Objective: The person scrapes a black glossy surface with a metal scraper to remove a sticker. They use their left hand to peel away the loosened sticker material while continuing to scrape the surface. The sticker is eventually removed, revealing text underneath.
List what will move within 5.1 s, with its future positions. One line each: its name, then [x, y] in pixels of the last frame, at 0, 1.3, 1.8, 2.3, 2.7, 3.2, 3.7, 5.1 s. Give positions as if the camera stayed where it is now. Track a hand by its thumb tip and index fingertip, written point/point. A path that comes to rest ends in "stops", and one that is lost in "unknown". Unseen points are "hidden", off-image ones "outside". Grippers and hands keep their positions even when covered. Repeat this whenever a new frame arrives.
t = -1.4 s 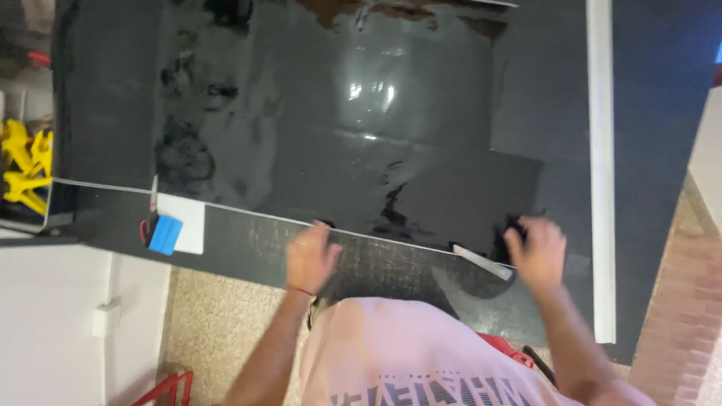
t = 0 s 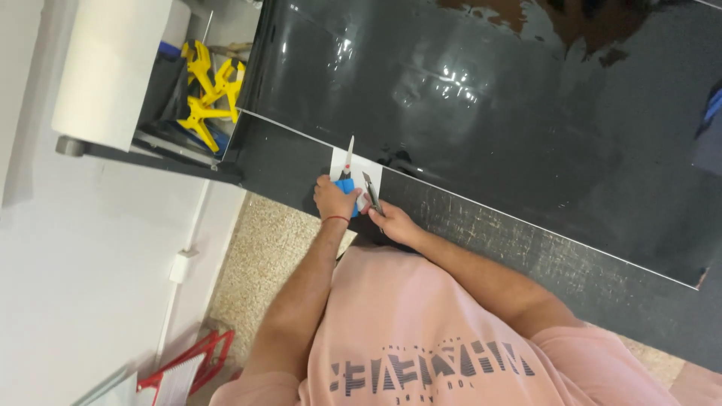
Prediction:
silver utility knife: [373, 195] [418, 189] [473, 169] [470, 193] [478, 223] [480, 244] [506, 238] [445, 202]
bunch of blue squeegee, scissors and white card: [351, 186] [349, 222] [312, 200] [191, 70] [210, 45] stops
large glossy black vinyl sheet: [491, 85] [491, 85] [501, 83] [500, 102] [504, 135] [496, 146] [497, 143] [476, 151]
left hand: [358, 190]/[326, 178] [345, 232]/[332, 229] [304, 215]/[291, 207] [183, 66]/[187, 72] [209, 61]/[179, 69] [356, 184]/[320, 143] [358, 182]/[320, 143] [383, 186]/[374, 143]
right hand: [365, 207]/[363, 202] [419, 204]/[413, 198] [469, 175]/[477, 170] [471, 205]/[478, 203] [476, 234]/[482, 231] [478, 254]/[483, 247] [513, 251]/[518, 240] [450, 213]/[452, 205]

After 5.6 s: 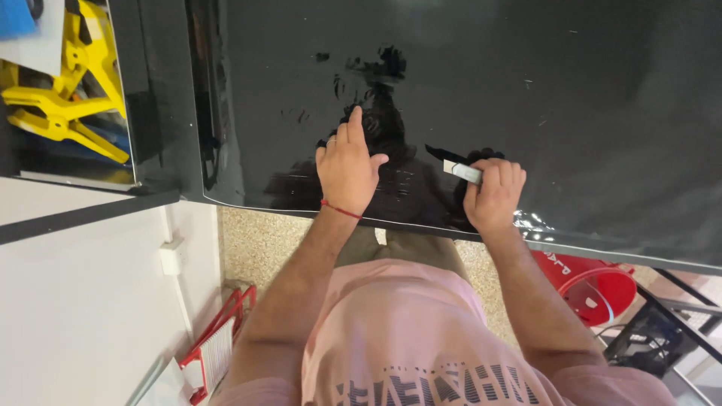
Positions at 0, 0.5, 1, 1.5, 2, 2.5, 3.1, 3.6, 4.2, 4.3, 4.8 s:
silver utility knife: [466, 173] [467, 174] [471, 179] [472, 177] [467, 174] [461, 173] [458, 165] [455, 164] [469, 176] [496, 181] [718, 179]
left hand: [384, 159]/[356, 113] [384, 166]/[353, 115] [369, 183]/[360, 163] [371, 182]/[365, 163] [373, 185]/[366, 162] [372, 185]/[365, 163] [371, 183]/[363, 160] [373, 184]/[363, 161] [369, 187]/[357, 163] [369, 188]/[356, 164] [363, 186]/[353, 162]
right hand: [474, 174]/[475, 168] [474, 174]/[475, 168] [478, 178]/[478, 173] [481, 176]/[480, 172] [477, 171]/[477, 168] [462, 172]/[476, 167] [458, 173]/[475, 159] [457, 172]/[474, 159] [475, 186]/[480, 168] [501, 189]/[508, 175] [713, 186]/outside

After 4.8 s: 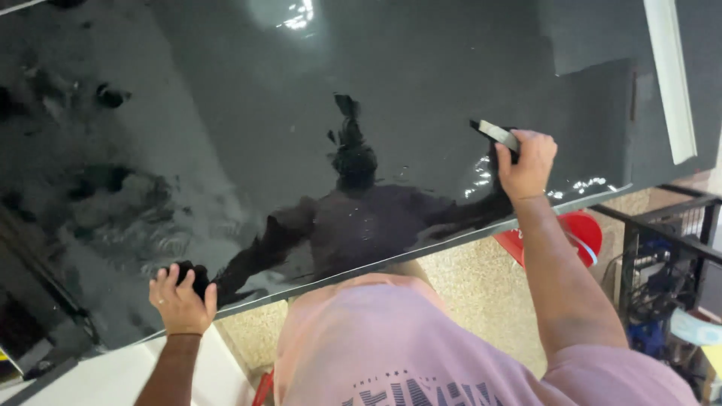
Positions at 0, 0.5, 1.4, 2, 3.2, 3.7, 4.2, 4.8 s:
silver utility knife: [501, 136] [500, 136] [502, 135] [497, 136] [496, 136] [496, 144] [416, 165] [359, 190]
left hand: [212, 284]/[192, 271] [392, 137]/[362, 93] [398, 125]/[372, 80] [404, 123]/[370, 79] [369, 221]/[353, 199] [244, 257]/[217, 243] stops
right hand: [501, 144]/[513, 135] [497, 143]/[512, 132] [506, 143]/[515, 130] [502, 145]/[512, 131] [500, 147]/[511, 136] [497, 154]/[509, 143] [431, 174]/[432, 161] [368, 201]/[372, 188]

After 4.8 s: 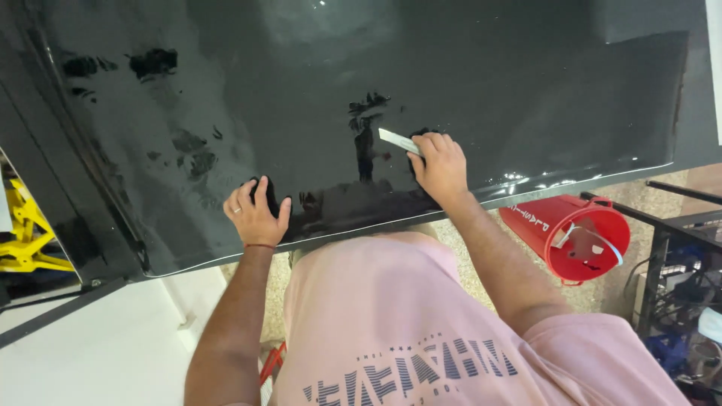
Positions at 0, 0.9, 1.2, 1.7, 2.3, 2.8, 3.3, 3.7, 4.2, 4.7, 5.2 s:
silver utility knife: [402, 142] [338, 148] [354, 147] [354, 143] [345, 146] [340, 140] [329, 187] [341, 253] [333, 250] [316, 234] [261, 211]
left hand: [287, 199]/[265, 179] [270, 215]/[257, 188] [176, 210]/[154, 190] [173, 214]/[149, 191] [168, 216]/[146, 194] [166, 215]/[160, 205] [182, 229]/[163, 217] [209, 264]/[190, 250] [216, 262]/[191, 249] [223, 267]/[201, 249] [206, 257]/[193, 243]
right hand: [409, 154]/[415, 140] [335, 175]/[352, 160] [345, 175]/[363, 162] [347, 176]/[363, 162] [339, 180]/[356, 167] [334, 171]/[353, 158] [323, 197]/[341, 190] [336, 263]/[348, 250] [329, 257]/[335, 248] [316, 243]/[322, 239] [260, 214]/[272, 208]

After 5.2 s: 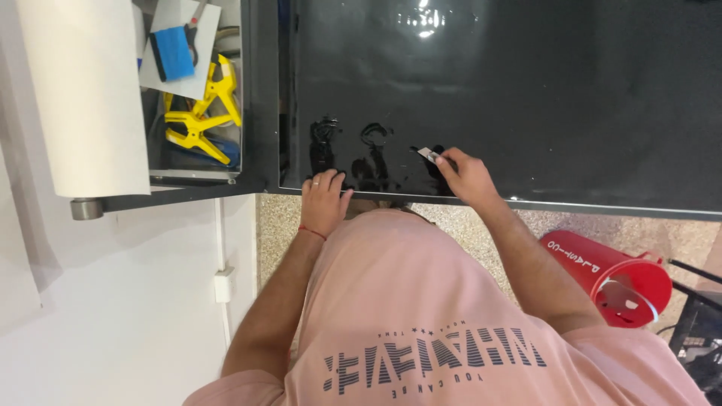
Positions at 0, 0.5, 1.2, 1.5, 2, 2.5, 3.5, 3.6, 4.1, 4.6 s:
silver utility knife: [434, 158] [333, 91] [295, 92] [293, 92] [300, 96] [317, 100] [353, 97] [355, 98] [370, 98] [390, 99]
left hand: [352, 191]/[343, 174] [339, 159]/[321, 133] [336, 160]/[322, 136] [334, 161]/[321, 137] [332, 161]/[318, 138] [330, 161]/[315, 139] stops
right hand: [439, 160]/[442, 159] [334, 87]/[343, 82] [297, 91]/[305, 84] [294, 91]/[303, 85] [300, 96]/[311, 89] [319, 102]/[323, 92] [352, 98]/[360, 87] [355, 99]/[362, 87] [370, 99]/[379, 89] [390, 100]/[400, 90]

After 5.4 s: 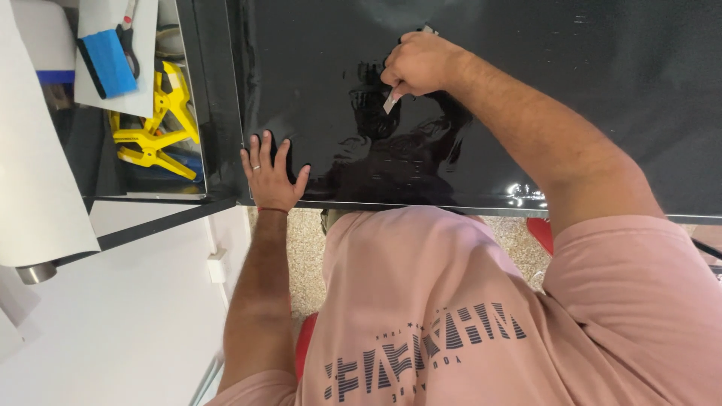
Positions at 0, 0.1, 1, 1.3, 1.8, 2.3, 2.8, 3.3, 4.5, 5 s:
silver utility knife: [394, 97] [398, 97] [398, 99] [402, 98] [420, 99] [435, 100] [449, 101] [460, 101] [505, 108] [514, 109]
left hand: [307, 165]/[287, 142] [307, 164]/[287, 142] [305, 164]/[285, 141] [305, 164]/[285, 141] [304, 164]/[284, 141] [302, 163]/[283, 141] [302, 164]/[282, 142] [301, 164]/[280, 141] [295, 163]/[271, 140] [511, 162]/[491, 129]
right hand: [395, 97]/[408, 88] [400, 95]/[413, 86] [400, 99]/[411, 90] [404, 100]/[417, 90] [422, 98]/[435, 90] [435, 98]/[451, 90] [451, 97]/[467, 91] [461, 98]/[479, 91] [509, 104]/[521, 98] [518, 109]/[527, 96]

